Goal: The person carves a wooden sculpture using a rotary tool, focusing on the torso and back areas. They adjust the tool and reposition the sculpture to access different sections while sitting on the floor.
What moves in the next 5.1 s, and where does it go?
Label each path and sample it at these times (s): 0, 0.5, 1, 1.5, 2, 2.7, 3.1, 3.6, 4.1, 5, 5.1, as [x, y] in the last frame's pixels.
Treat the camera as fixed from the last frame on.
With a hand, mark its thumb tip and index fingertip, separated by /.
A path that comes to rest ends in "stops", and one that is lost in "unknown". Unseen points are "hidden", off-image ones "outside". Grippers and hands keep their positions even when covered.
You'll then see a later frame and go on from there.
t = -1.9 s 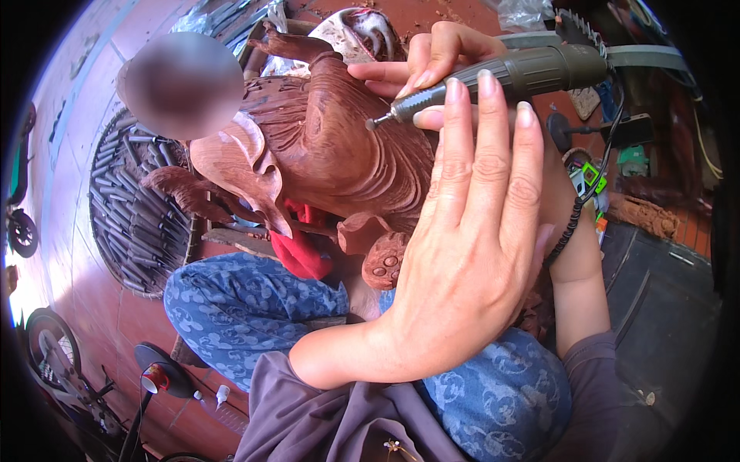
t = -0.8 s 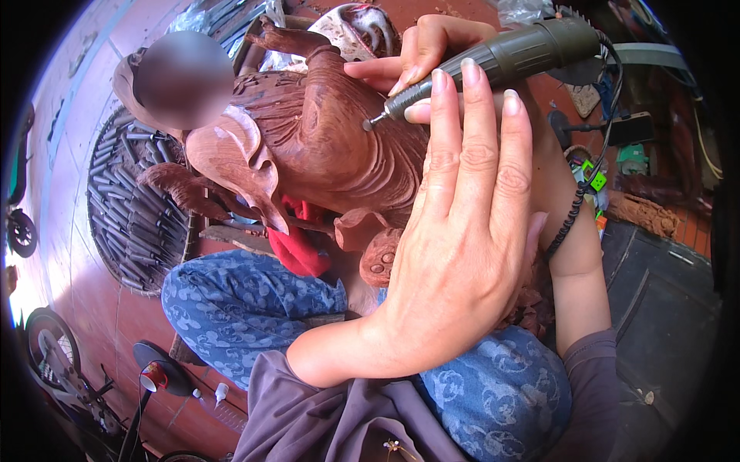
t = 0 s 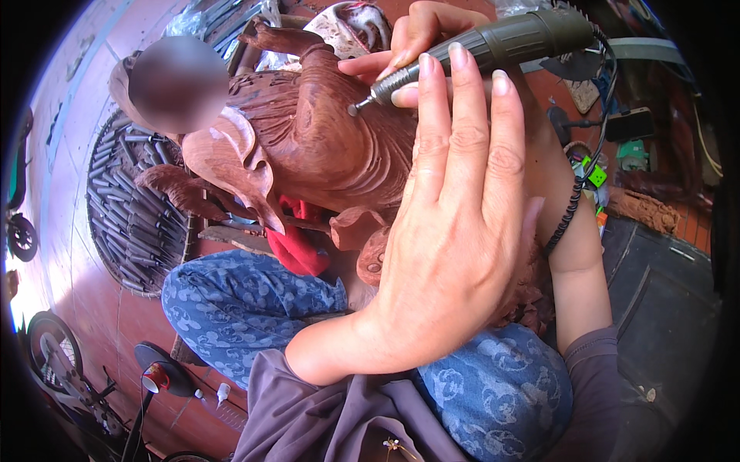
dark green rotary carving tool: [483, 52] [478, 53] [467, 48] [487, 159] [478, 141] [483, 150] [490, 163] [480, 144] [489, 168] [492, 166] [496, 172]
left hand: [512, 202]/[507, 75] [503, 206]/[498, 77] [501, 186]/[491, 58] [488, 225]/[477, 95] unknown
right hand: [472, 76]/[427, 62] [471, 79]/[407, 55] [419, 111]/[418, 75] [390, 102]/[396, 80] [375, 98]/[386, 78] [399, 108]/[405, 92] [407, 115]/[411, 103] [400, 102]/[393, 84] [416, 122]/[414, 109] [427, 121]/[414, 106] [423, 125]/[419, 113]

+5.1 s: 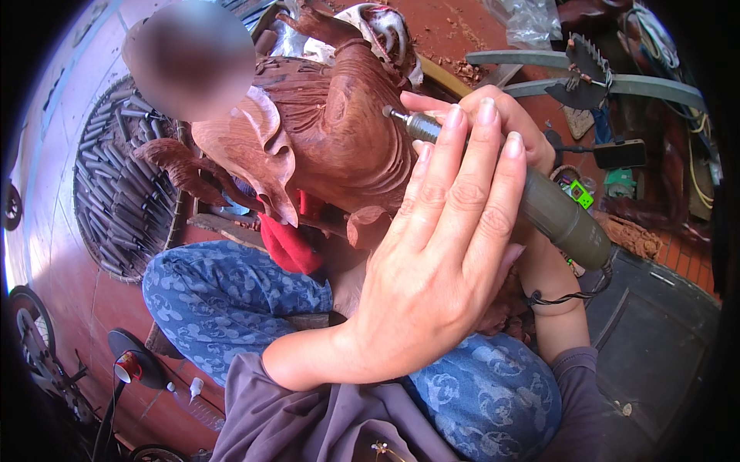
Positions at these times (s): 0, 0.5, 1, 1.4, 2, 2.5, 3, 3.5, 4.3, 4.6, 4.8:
dark green rotary carving tool: [513, 188] [507, 167] [508, 178] [518, 194] [516, 200] [514, 226] [507, 229] [523, 191] [514, 170] [530, 146] [548, 142]
right hand: [453, 135]/[447, 123] [445, 120]/[429, 95] [445, 125]/[438, 109] [448, 135]/[446, 125] [447, 142]/[453, 135] [442, 177]/[450, 163] [420, 196]/[436, 173] [448, 148]/[444, 129] [438, 161]/[444, 158] [456, 137]/[464, 132] [478, 128]/[482, 125]

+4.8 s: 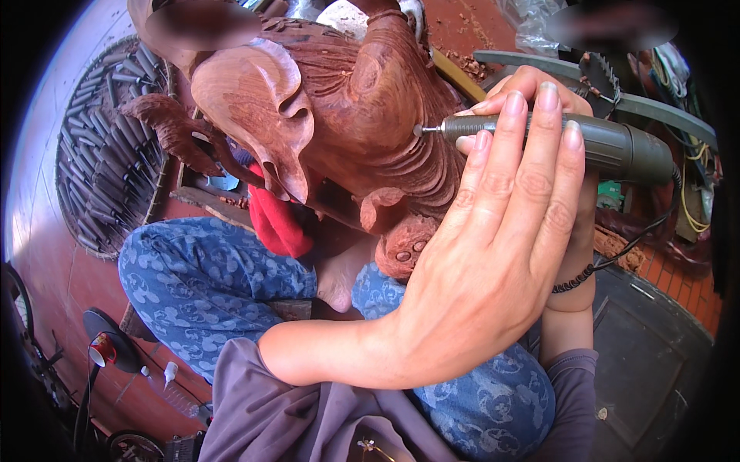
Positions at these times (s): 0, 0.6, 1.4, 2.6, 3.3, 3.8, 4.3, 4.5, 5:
dark green rotary carving tool: [560, 141] [528, 157] [506, 160] [542, 166] [539, 155] [530, 163] [574, 196] [556, 208] [539, 220]
left hand: [522, 249]/[565, 132] [496, 265]/[528, 148] [474, 280]/[493, 144] [509, 262]/[532, 140] [515, 242]/[537, 138] [500, 258]/[531, 142] [525, 300]/[564, 227] [520, 312]/[552, 240] [521, 316]/[534, 244]
right hand: [494, 119]/[496, 117] [456, 146]/[462, 135] [423, 161]/[424, 144] [450, 150]/[467, 136] [459, 142]/[468, 129] [459, 146]/[461, 144] [494, 185]/[510, 152] [494, 203]/[500, 173] [486, 226]/[475, 190]

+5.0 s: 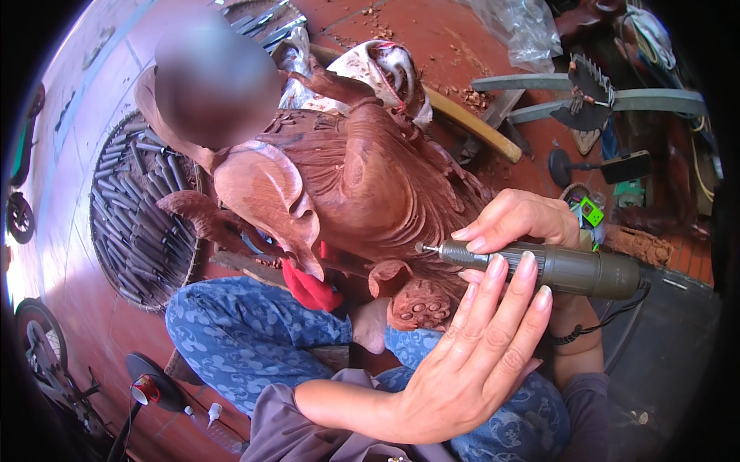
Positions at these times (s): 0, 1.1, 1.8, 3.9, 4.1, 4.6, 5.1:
dark green rotary carving tool: [540, 266] [543, 245] [523, 252] [498, 255] [492, 249] [491, 244] [501, 239]
left hand: [532, 353]/[534, 290] [531, 333]/[544, 248] [515, 336]/[513, 251] [501, 340]/[488, 255] [498, 333]/[484, 248] [496, 325]/[492, 242] [502, 323]/[501, 237]
right hand: [487, 280]/[478, 245] [512, 259]/[513, 222] [483, 276]/[484, 233] [461, 269]/[467, 238] [460, 251]/[464, 233] [460, 228]/[465, 227] [471, 224]/[471, 214]

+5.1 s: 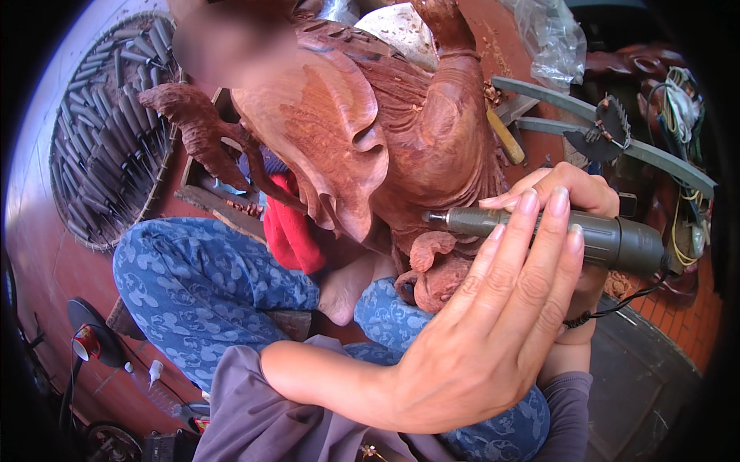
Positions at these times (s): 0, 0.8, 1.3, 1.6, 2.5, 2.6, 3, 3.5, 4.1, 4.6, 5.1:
dark green rotary carving tool: [557, 236] [555, 231] [546, 223] [559, 229] [550, 219] [557, 223] [553, 220] [549, 219] [573, 233] [555, 228] [563, 233]
right hand: [546, 213]/[523, 203] [545, 226]/[524, 165] [539, 220]/[511, 148] [553, 227]/[528, 156] [535, 214]/[515, 148] [540, 220]/[523, 153] [536, 212]/[519, 151] [533, 212]/[513, 143] [554, 234]/[543, 167] [513, 251]/[518, 198] [521, 248]/[532, 207]

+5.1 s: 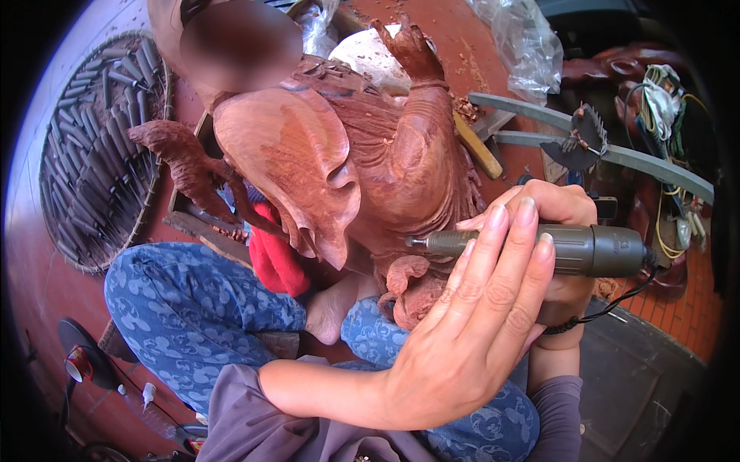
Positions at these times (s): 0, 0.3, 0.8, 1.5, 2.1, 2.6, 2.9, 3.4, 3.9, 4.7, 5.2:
dark green rotary carving tool: [536, 248] [551, 251] [525, 245] [532, 252] [535, 255] [521, 247] [532, 253] [554, 248] [552, 270] [518, 274] [526, 266]
left hand: [518, 323]/[535, 236] [527, 327]/[548, 239] [515, 325]/[523, 230] [519, 326]/[528, 240] [520, 329]/[530, 245] [515, 324]/[519, 230] [521, 321]/[528, 236] [535, 317]/[553, 238] [524, 353]/[559, 286] [503, 346]/[523, 267] [506, 340]/[535, 260]
right hand: [495, 265]/[506, 225] [511, 266]/[516, 227] [484, 265]/[486, 221] [494, 275]/[495, 226] [499, 284]/[496, 226] [476, 270]/[483, 218] [489, 271]/[498, 227] [519, 267]/[522, 222] [524, 274]/[513, 244] [490, 276]/[460, 250] [496, 269]/[476, 248]

